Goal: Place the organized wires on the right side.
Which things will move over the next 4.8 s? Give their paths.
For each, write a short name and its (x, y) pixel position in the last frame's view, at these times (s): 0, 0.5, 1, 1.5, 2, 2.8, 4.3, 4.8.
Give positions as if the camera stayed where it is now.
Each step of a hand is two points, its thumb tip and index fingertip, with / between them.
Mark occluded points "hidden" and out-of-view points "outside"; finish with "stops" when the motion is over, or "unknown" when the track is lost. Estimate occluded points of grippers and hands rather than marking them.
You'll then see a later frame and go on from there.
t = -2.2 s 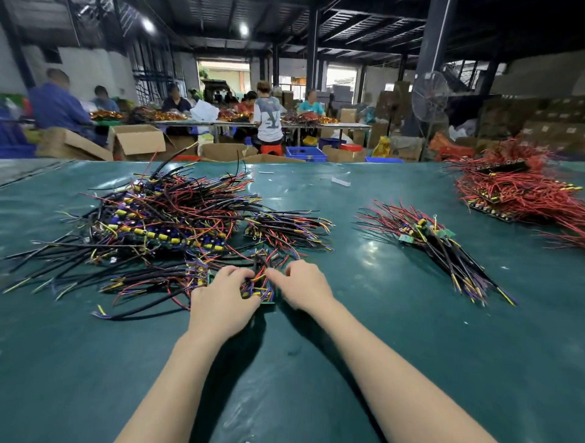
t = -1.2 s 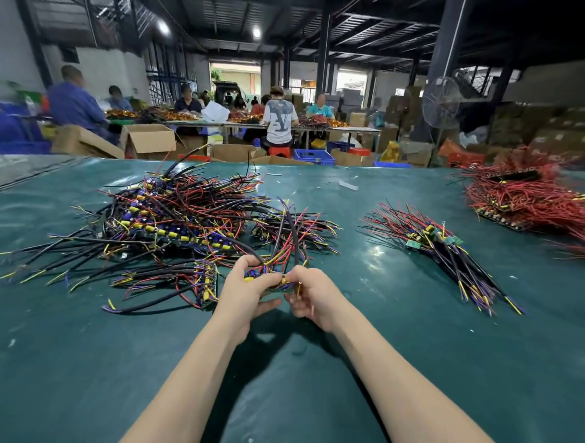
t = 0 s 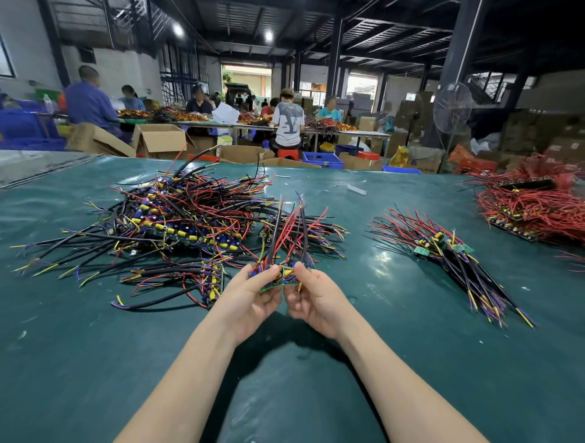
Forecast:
small circuit board with red and black wires: (291, 275) (293, 269) (300, 275) (330, 258) (281, 285) (276, 285) (278, 301) (282, 298)
strip of wired circuit boards: (268, 273) (270, 273) (266, 276) (225, 276) (220, 283) stops
left hand: (278, 266)/(272, 266) (281, 261)/(289, 264) (273, 262)/(268, 265) (242, 275)/(216, 278) (282, 272)/(286, 281) (281, 266)/(271, 274) (283, 286)/(290, 287) (292, 284)/(302, 291)
right hand: (289, 263)/(282, 280) (296, 261)/(285, 276) (280, 282)/(281, 288) (328, 263)/(318, 274) (291, 278)/(284, 274) (279, 271)/(278, 279) (287, 274)/(277, 272) (289, 272)/(286, 270)

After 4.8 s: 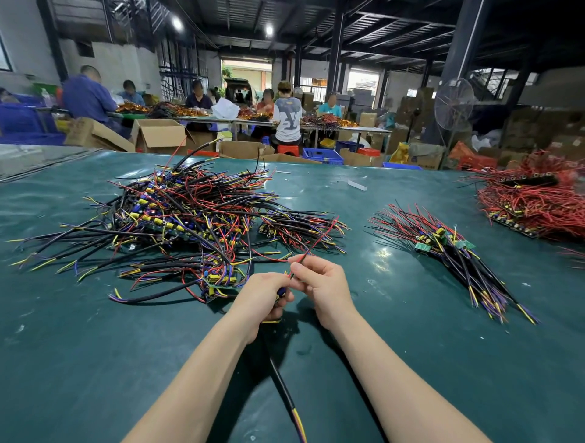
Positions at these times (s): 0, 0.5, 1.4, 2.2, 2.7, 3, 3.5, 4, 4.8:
small circuit board with red and black wires: (282, 292) (279, 302) (272, 307) (275, 297) (271, 297) (273, 294) (279, 301) stops
left hand: (292, 278)/(302, 286) (287, 293)/(297, 291) (285, 293)/(290, 298) (283, 282)/(295, 281) (283, 283)/(292, 277) (281, 284)/(292, 277) (288, 287)/(297, 286) (288, 291)/(295, 288) (294, 279)/(296, 281)
right hand: (289, 266)/(286, 265) (314, 257)/(313, 254) (323, 253)/(324, 248) (275, 273)/(270, 271) (283, 268)/(281, 271) (288, 259)/(287, 261) (316, 251)/(321, 252) (331, 242)/(335, 240) (305, 252)/(298, 255)

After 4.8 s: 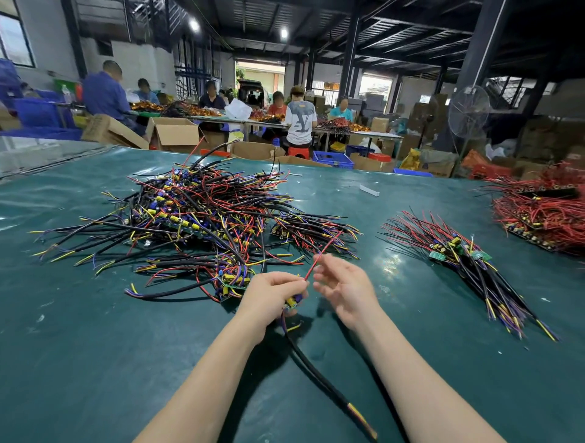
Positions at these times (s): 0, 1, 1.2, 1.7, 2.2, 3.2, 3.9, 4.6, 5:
small circuit board with red and black wires: (293, 301) (298, 314) (285, 285) (282, 261) (267, 257) (267, 253) (271, 260) (268, 263) (264, 276)
left hand: (309, 283)/(311, 285) (328, 309)/(322, 309) (294, 265)/(290, 273) (289, 269)/(292, 261) (267, 245)/(258, 240) (274, 251)/(269, 245) (267, 248)/(262, 251) (265, 246)/(266, 246) (269, 261)/(270, 259)
right hand: (320, 256)/(313, 259) (365, 246)/(344, 260) (314, 262)/(313, 278) (283, 288)/(280, 298) (289, 264)/(273, 280) (274, 283)/(273, 286) (287, 268)/(285, 271) (277, 283)/(277, 297) (276, 289)/(284, 290)

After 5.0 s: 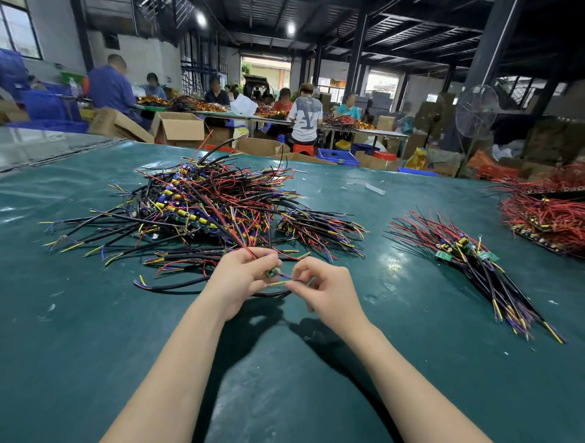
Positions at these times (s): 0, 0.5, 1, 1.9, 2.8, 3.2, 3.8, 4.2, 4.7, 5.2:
small circuit board with red and black wires: (272, 271) (278, 264) (269, 255) (216, 244) (217, 247) (217, 242) (308, 271) (312, 274) (320, 280) (327, 284)
left hand: (277, 256)/(278, 254) (276, 248)/(277, 247) (287, 257)/(275, 242) (229, 245)/(210, 232) (226, 249)/(214, 238) (218, 236)/(222, 236) (304, 270)/(298, 281) (308, 274)/(308, 294) (312, 290)/(318, 298) (309, 307)/(325, 302)
right hand: (284, 284)/(292, 286) (288, 270)/(295, 279) (291, 270)/(302, 274) (278, 298)/(273, 307) (270, 310)/(283, 310) (262, 337)/(282, 353) (304, 259)/(297, 267) (312, 260)/(313, 266) (335, 252)/(333, 255) (365, 249)/(370, 242)

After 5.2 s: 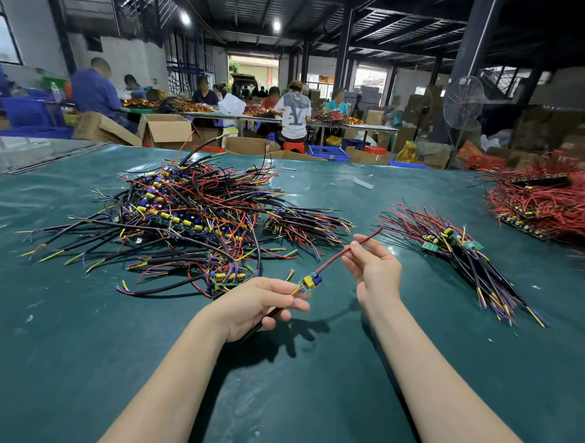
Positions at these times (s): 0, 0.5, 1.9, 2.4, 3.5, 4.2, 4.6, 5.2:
small circuit board with red and black wires: (312, 280) (314, 300) (310, 265) (340, 260) (377, 259) (368, 263) (305, 265) (275, 259)
left hand: (294, 304)/(309, 299) (292, 320)/(304, 314) (296, 283)/(308, 291) (310, 297)/(320, 303) (290, 280)/(292, 300) (306, 294)/(295, 324) (298, 267)/(307, 267) (274, 258)/(268, 253)
right hand: (349, 244)/(353, 237) (364, 247)/(368, 248) (300, 262)/(302, 258) (328, 259)/(333, 250) (368, 257)/(373, 251) (359, 257)/(365, 258) (296, 263)/(302, 250) (279, 273)/(282, 278)

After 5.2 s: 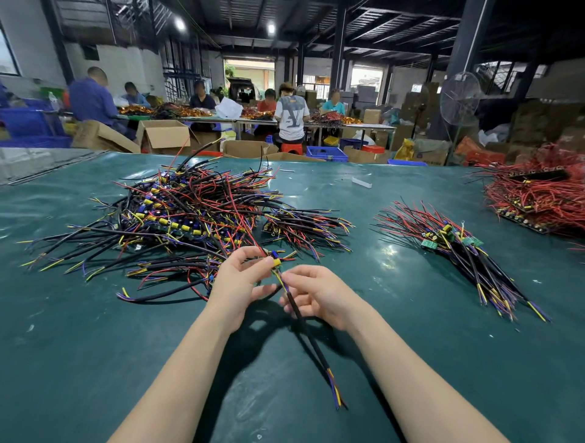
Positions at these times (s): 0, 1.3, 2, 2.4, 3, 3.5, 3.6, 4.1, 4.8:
small circuit board with red and black wires: (273, 261) (293, 288) (294, 294) (298, 306) (293, 312) (292, 306) (289, 282) (261, 260) (432, 221)
left hand: (272, 260)/(266, 255) (292, 284)/(297, 279) (291, 289)/(303, 284) (297, 302)/(311, 301) (291, 309)/(306, 307) (292, 300)/(307, 297) (288, 279)/(295, 269) (260, 255)/(252, 250) (259, 259)/(261, 255)
right hand: (278, 275)/(280, 279) (288, 274)/(291, 270) (309, 272)/(310, 271) (339, 257)/(344, 256) (341, 259)/(345, 259) (360, 248)/(358, 253) (352, 246)/(348, 254) (274, 282)/(278, 286) (434, 223)/(433, 223)

